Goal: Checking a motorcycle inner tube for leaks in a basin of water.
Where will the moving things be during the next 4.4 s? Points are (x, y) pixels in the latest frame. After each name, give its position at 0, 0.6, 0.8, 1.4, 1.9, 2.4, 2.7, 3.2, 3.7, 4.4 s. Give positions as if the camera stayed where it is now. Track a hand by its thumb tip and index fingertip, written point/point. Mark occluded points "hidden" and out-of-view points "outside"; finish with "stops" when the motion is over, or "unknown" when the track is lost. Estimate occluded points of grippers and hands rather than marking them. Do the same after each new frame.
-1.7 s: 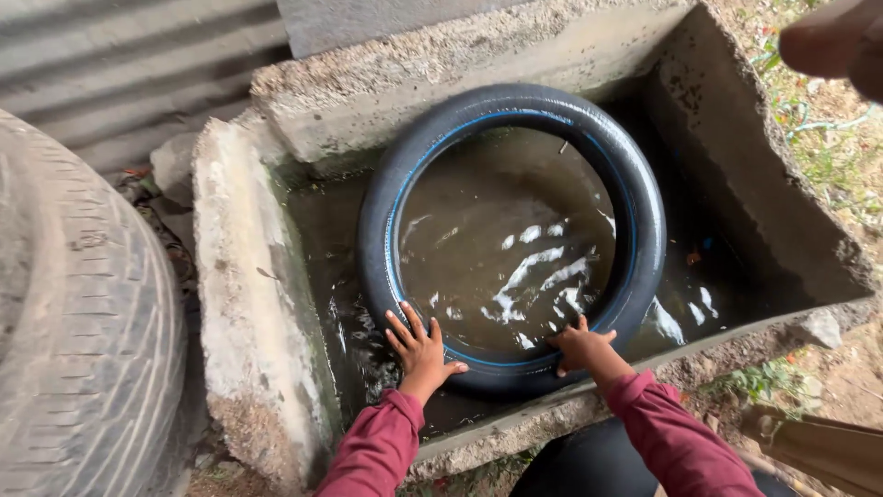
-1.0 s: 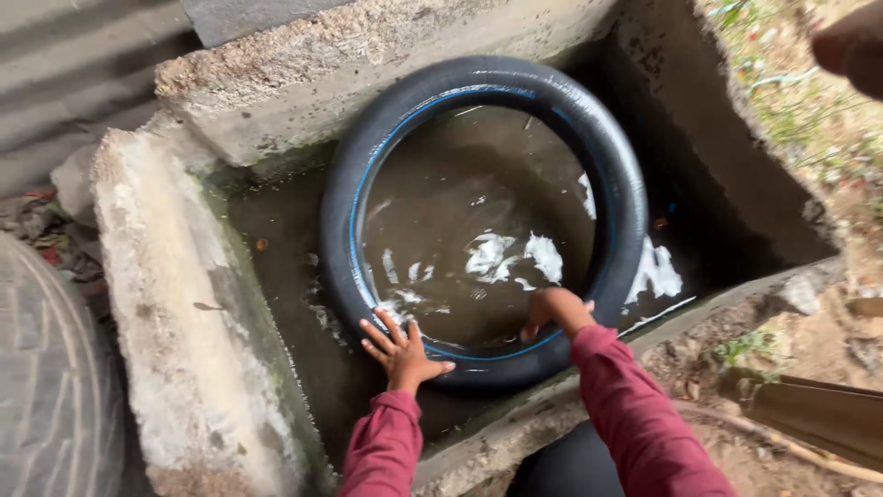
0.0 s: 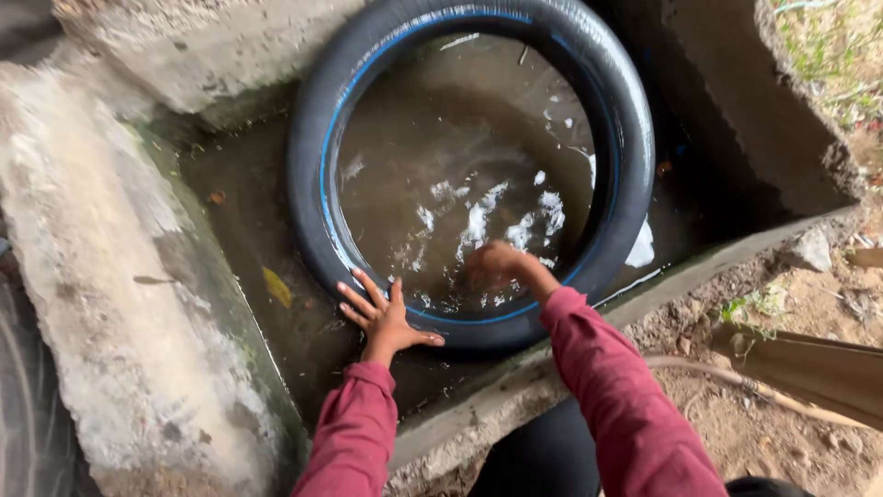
black inner tube with blue stripe: (470, 163) (472, 163) (476, 164) (472, 161) (472, 144) (477, 135) (473, 133) (478, 134) (481, 147) (489, 129)
right hand: (482, 290)/(464, 284) (459, 259)/(446, 257) (509, 215)/(502, 223) (452, 211)/(438, 219) (356, 216)/(339, 222) (342, 227)/(298, 226) (353, 235)/(308, 244) (324, 218)/(286, 202) (400, 134)/(366, 92) (303, 258)/(296, 259)

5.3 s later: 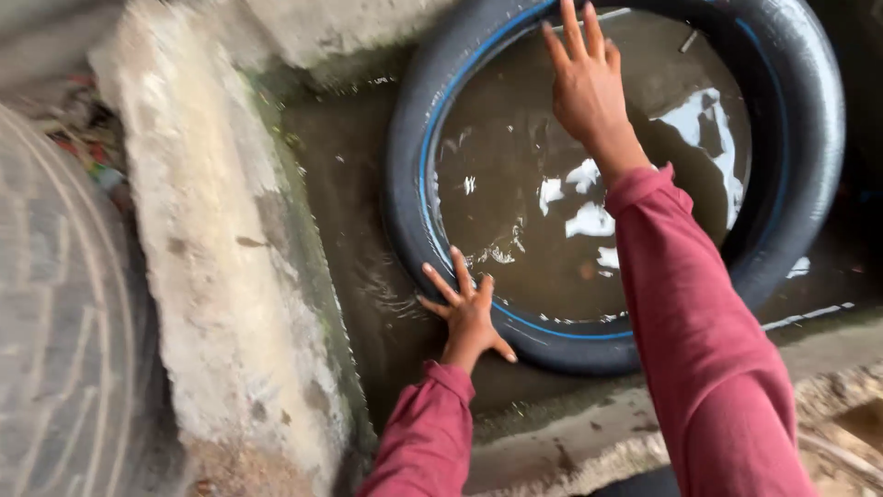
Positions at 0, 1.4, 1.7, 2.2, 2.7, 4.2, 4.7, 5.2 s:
black inner tube with blue stripe: (613, 159) (587, 177) (590, 180) (590, 176) (589, 174) (508, 177) (496, 186) (494, 204)
left hand: (510, 361)/(490, 281) (513, 357)/(490, 281) (517, 357)/(494, 286) (519, 358)/(495, 281) (515, 354)/(491, 283) (475, 300)/(482, 288) unknown
right hand: (565, 76)/(550, 24) (548, 114)/(536, 116) (684, 129)/(674, 116) (645, 137)/(641, 128) (590, 192)/(587, 191) (581, 314)/(589, 293) (572, 312)/(575, 292) (583, 301)/(578, 297)

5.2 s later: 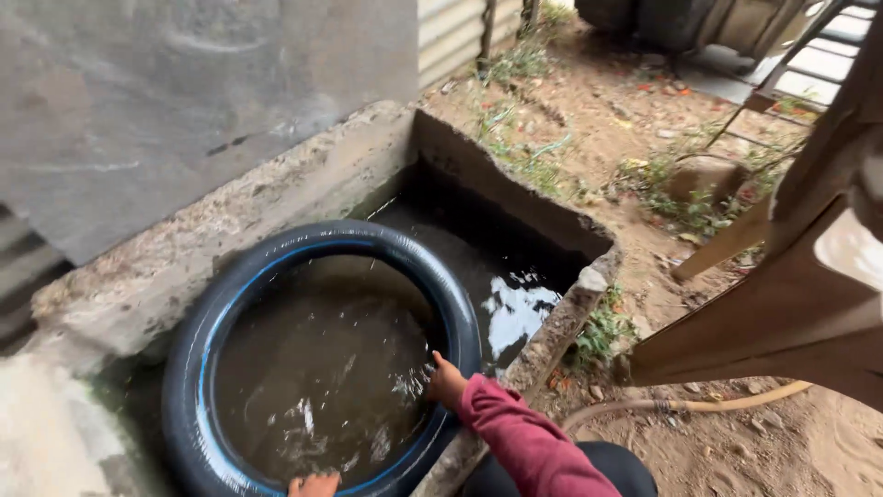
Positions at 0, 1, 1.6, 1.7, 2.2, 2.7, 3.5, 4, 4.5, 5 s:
black inner tube with blue stripe: (323, 366) (315, 301) (337, 306) (335, 310) (341, 312) (332, 298) (335, 298) (338, 298) (336, 304) (336, 308)
right hand: (436, 395)/(433, 394) (440, 365)/(413, 345) (443, 379)/(414, 343) (443, 383)/(415, 346) (408, 400)/(415, 348) (407, 404)/(423, 358) (403, 396)/(425, 352) (401, 383)/(429, 361) (413, 382)/(431, 363) (411, 383)/(434, 364)

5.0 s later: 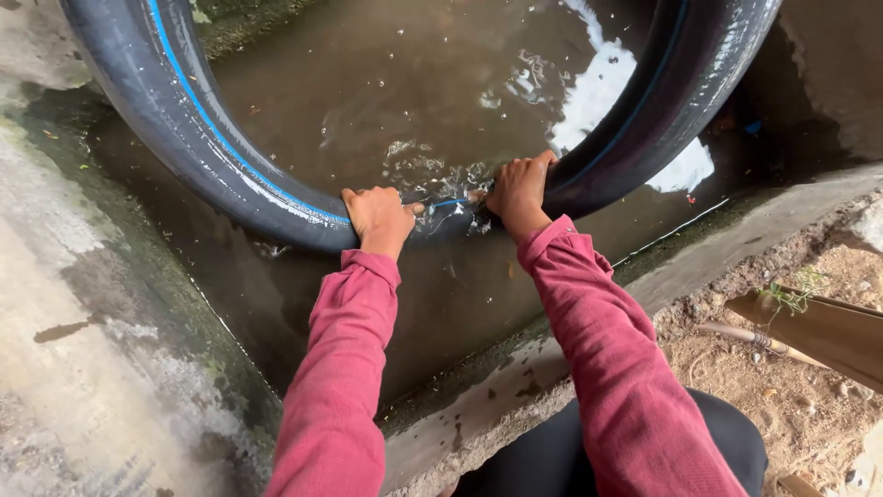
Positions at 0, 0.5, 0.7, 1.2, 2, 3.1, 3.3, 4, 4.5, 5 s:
black inner tube with blue stripe: (421, 48) (419, 53) (418, 56) (414, 55) (406, 71) (355, 68) (381, 57) (371, 42) (414, 53) (461, 89)
left hand: (418, 208)/(389, 217) (416, 208)/(386, 216) (418, 206)/(386, 216) (416, 205)/(385, 217) (421, 213)/(383, 192) (444, 245)/(398, 213) (420, 257)/(372, 218) (312, 288)/(261, 228) (301, 241)/(296, 185) (294, 207)/(287, 176)
right hand: (482, 196)/(518, 187) (474, 195)/(520, 181) (490, 193)/(517, 184) (473, 195)/(518, 178) (483, 202)/(522, 156) (611, 107)/(615, 81) (608, 148)/(615, 128) (621, 135)/(625, 97) (608, 170)/(605, 107) (599, 171)/(602, 107)

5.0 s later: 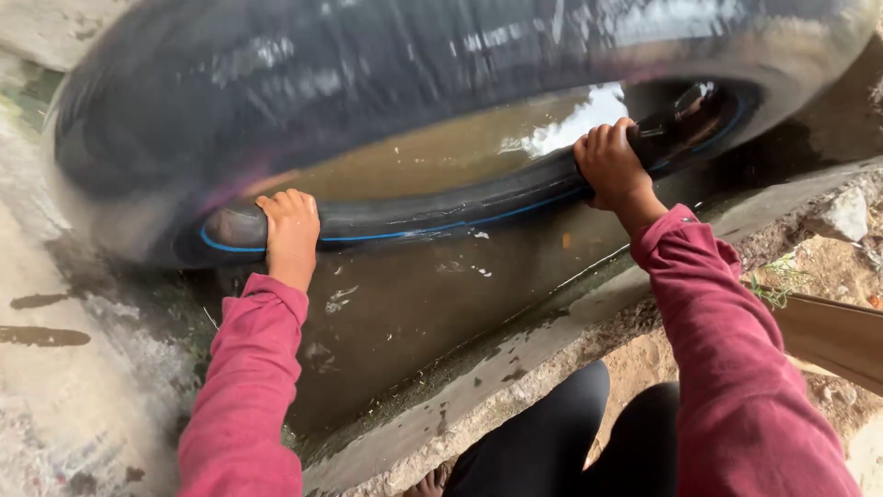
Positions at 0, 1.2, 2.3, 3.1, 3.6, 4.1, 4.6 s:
black inner tube with blue stripe: (462, 117) (466, 126) (446, 108) (448, 107) (439, 113) (427, 106) (436, 107)
left hand: (295, 224)/(290, 193) (390, 274)/(341, 227) (410, 259)/(361, 242) (411, 250)/(363, 243) (416, 252)/(362, 246) (416, 256)/(361, 243) (414, 261)/(359, 247)
right hand: (593, 199)/(596, 139) (541, 258)/(559, 187) (491, 254)/(529, 216) (492, 235)/(523, 219) (499, 234)/(524, 220) (489, 248)/(533, 218) (490, 255)/(532, 219)

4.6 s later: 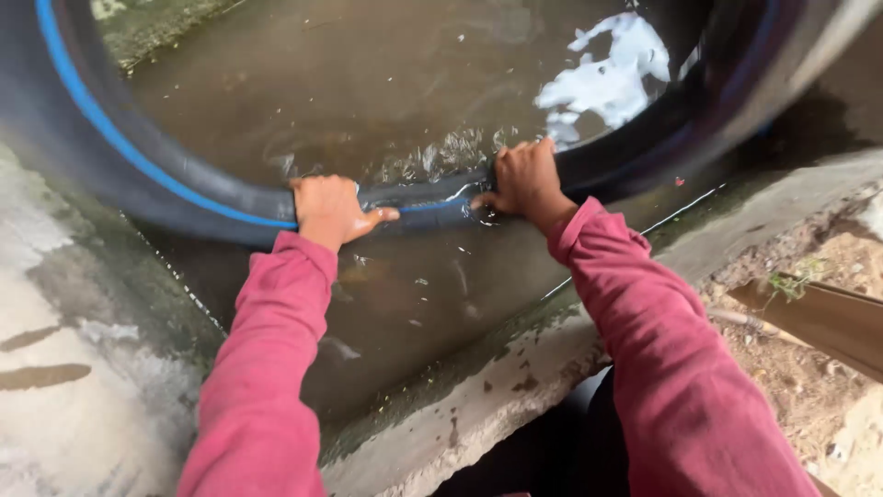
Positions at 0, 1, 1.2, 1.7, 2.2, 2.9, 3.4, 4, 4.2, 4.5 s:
black inner tube with blue stripe: (414, 55) (372, 56) (328, 60) outside (205, 145) (687, 161) (470, 18) (563, 150) (516, 180) (375, 285)
left hand: (396, 221)/(339, 209) (408, 230)/(346, 209) (428, 245)/(366, 231) (342, 268)/(256, 239) outside outside/(232, 304) unknown
right hand: (476, 216)/(519, 177) (485, 210)/(512, 143) (490, 189)/(501, 133) (477, 230)/(506, 185) (520, 197)/(550, 174) outside/(388, 238) (498, 326)/(424, 253) (496, 367)/(433, 344) unknown

